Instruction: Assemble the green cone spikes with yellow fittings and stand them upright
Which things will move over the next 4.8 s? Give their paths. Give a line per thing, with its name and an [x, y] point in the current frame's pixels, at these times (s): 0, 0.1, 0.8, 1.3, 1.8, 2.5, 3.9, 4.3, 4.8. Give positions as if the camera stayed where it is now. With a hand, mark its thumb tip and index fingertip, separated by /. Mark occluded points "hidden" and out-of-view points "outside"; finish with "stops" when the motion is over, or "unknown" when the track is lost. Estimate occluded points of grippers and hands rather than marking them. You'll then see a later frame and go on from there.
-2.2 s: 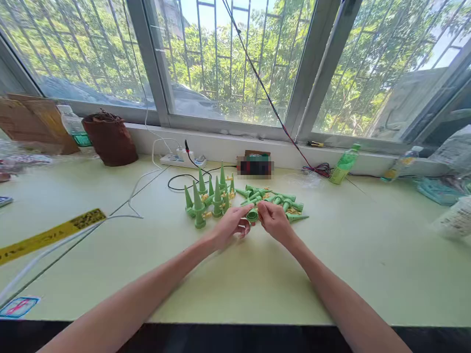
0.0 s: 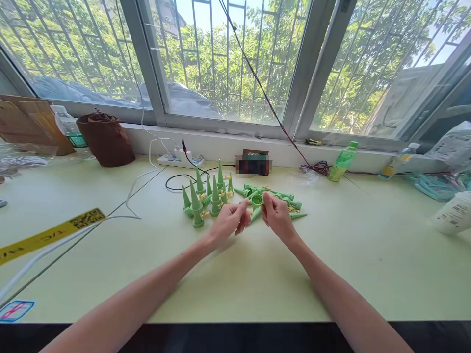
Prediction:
green cone spike: [256, 200] [252, 206] [253, 206] [254, 203] [251, 218] [257, 198] [252, 207] [251, 217] [253, 203]
left hand: [250, 200]/[250, 223] [246, 196]/[250, 227] [259, 217]/[254, 221] [248, 199]/[253, 226] [256, 207]/[254, 221] [254, 204]/[250, 211] [250, 200]/[251, 225] [255, 207]/[252, 221] [256, 212]/[251, 205]
right hand: [264, 194]/[266, 212] [259, 198]/[263, 214] [257, 199]/[266, 219] [261, 196]/[263, 213] [256, 201]/[261, 217] [265, 193]/[266, 212] [257, 201]/[262, 216] [257, 201]/[262, 218] [260, 197]/[264, 215]

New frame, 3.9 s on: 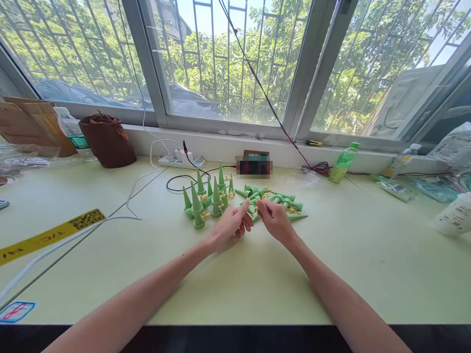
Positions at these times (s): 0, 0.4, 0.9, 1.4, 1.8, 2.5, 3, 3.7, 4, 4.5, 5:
green cone spike: [252, 208] [252, 218] [254, 204] [251, 212] [252, 206] [252, 201] [254, 202] [244, 203] [241, 207] stops
left hand: [251, 201]/[251, 226] [255, 208]/[253, 222] [257, 213]/[252, 206] [254, 205]/[255, 217] [258, 214]/[258, 215] [256, 209]/[258, 207] [255, 211]/[258, 208] [247, 210]/[245, 210] [244, 212]/[242, 214] [243, 211]/[244, 211] [243, 213]/[244, 209]
right hand: [258, 201]/[263, 217] [257, 202]/[262, 219] [261, 198]/[265, 216] [257, 203]/[263, 218] [257, 202]/[266, 218] [249, 212]/[263, 223] [248, 214]/[262, 224] [257, 203]/[255, 208] [257, 208]/[254, 212] [257, 209]/[251, 207] [251, 217]/[248, 213]

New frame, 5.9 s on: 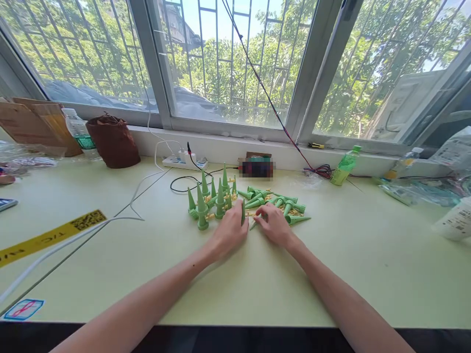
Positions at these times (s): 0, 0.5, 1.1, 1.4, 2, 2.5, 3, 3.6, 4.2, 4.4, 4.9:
small yellow fitting: [255, 217] [261, 209] [257, 210] [254, 211] [253, 214] stops
right hand: [256, 217]/[257, 218] [262, 207]/[261, 208] [259, 210]/[257, 211] [256, 211]/[255, 215] [255, 213]/[254, 215] [254, 213]/[254, 215] [253, 215]/[253, 216] stops

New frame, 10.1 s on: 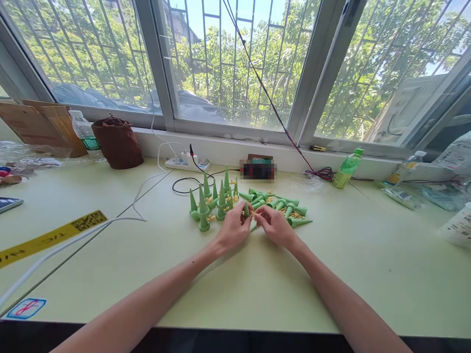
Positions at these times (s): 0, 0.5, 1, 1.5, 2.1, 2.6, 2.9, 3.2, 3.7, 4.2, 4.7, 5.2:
right hand: [254, 215]/[254, 218] [257, 211]/[257, 215] [260, 209]/[261, 217] [260, 208]/[263, 219] [259, 210]/[259, 215] [259, 210]/[261, 217] [259, 210]/[260, 217] [259, 211]/[260, 217] [260, 209]/[260, 216] [261, 210]/[261, 217] [260, 210]/[261, 218] [260, 209]/[264, 221]

